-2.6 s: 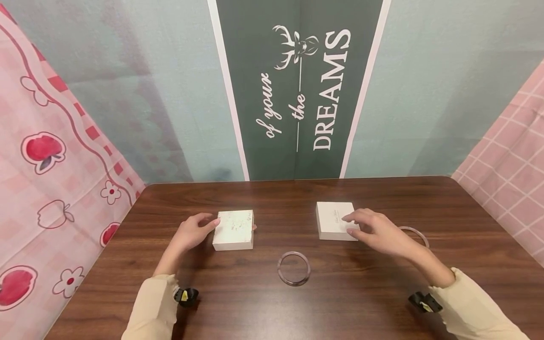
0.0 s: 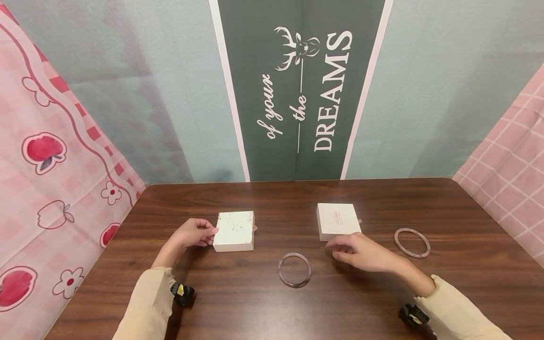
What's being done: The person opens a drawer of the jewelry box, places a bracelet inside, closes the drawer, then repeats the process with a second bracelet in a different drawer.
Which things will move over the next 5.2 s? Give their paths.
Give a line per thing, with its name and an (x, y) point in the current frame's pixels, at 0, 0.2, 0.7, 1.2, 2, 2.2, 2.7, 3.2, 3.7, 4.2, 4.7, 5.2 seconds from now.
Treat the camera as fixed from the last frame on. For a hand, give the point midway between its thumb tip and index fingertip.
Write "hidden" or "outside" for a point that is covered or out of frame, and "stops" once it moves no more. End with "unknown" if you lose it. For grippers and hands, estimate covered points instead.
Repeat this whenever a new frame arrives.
right hand: (337, 255) (335, 255) (327, 248) (314, 241) (299, 230) (295, 227) (284, 228) (273, 226) (264, 229) stops

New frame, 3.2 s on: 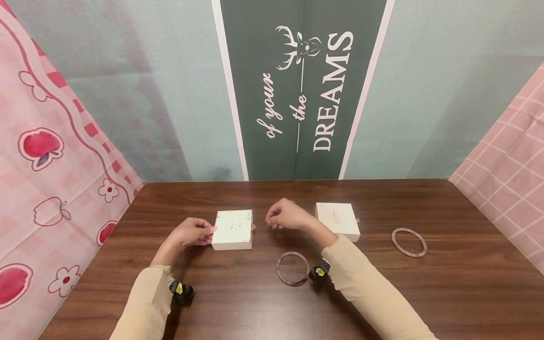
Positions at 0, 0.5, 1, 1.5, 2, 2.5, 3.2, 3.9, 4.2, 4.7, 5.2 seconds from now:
right hand: (272, 225) (263, 228) (261, 229) (261, 229) (263, 231) (263, 232) (264, 232) (265, 232) (265, 233) (269, 232) (271, 232)

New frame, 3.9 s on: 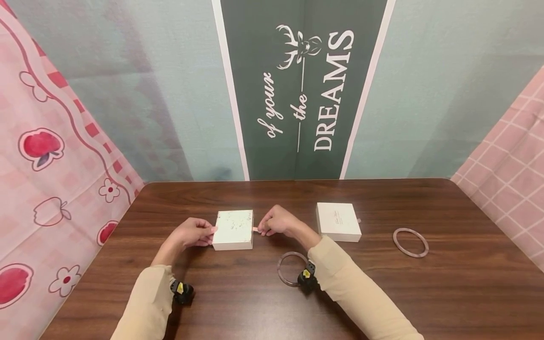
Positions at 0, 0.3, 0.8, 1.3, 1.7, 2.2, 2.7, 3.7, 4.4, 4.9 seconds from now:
tan jewelry box drawer with black lining: (253, 230) (253, 229) (254, 229) (255, 229) (255, 229) (257, 228) (258, 228) (261, 228) stops
right hand: (265, 232) (266, 233) (269, 232) (272, 232) (274, 232) (275, 232) (278, 232) (287, 231) (292, 232) (292, 232)

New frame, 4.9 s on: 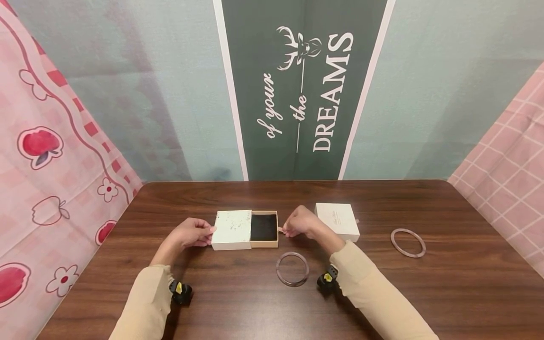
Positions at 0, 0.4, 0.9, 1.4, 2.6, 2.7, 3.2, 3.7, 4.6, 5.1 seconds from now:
right hand: (291, 231) (291, 231) (294, 231) (294, 231) (299, 230) (299, 230) (298, 230) (299, 228) (299, 238) (300, 245)

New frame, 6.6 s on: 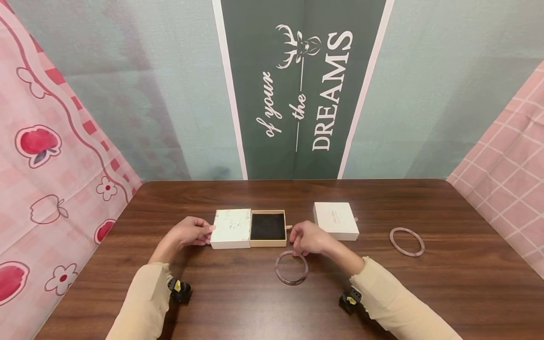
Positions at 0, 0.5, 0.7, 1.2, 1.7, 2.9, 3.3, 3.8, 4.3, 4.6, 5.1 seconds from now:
translucent purple bangle bracelet: (291, 267) (291, 267) (291, 267) (292, 267) (293, 267) (291, 266) (290, 264) (288, 257) (286, 246) (287, 240) (286, 231)
right hand: (298, 251) (298, 253) (299, 254) (301, 253) (301, 255) (303, 254) (303, 252) (301, 244) (300, 235) (301, 231) (302, 223)

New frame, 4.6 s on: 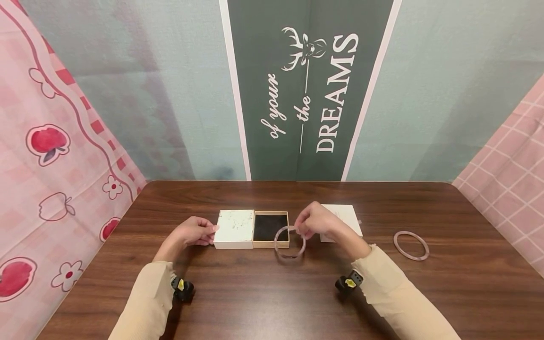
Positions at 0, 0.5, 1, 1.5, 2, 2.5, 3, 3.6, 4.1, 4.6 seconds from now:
translucent purple bangle bracelet: (290, 242) (289, 232) (286, 228) (284, 226) (282, 225) (279, 227) (277, 227) stops
right hand: (305, 233) (305, 225) (302, 220) (299, 217) (296, 215) (294, 218) stops

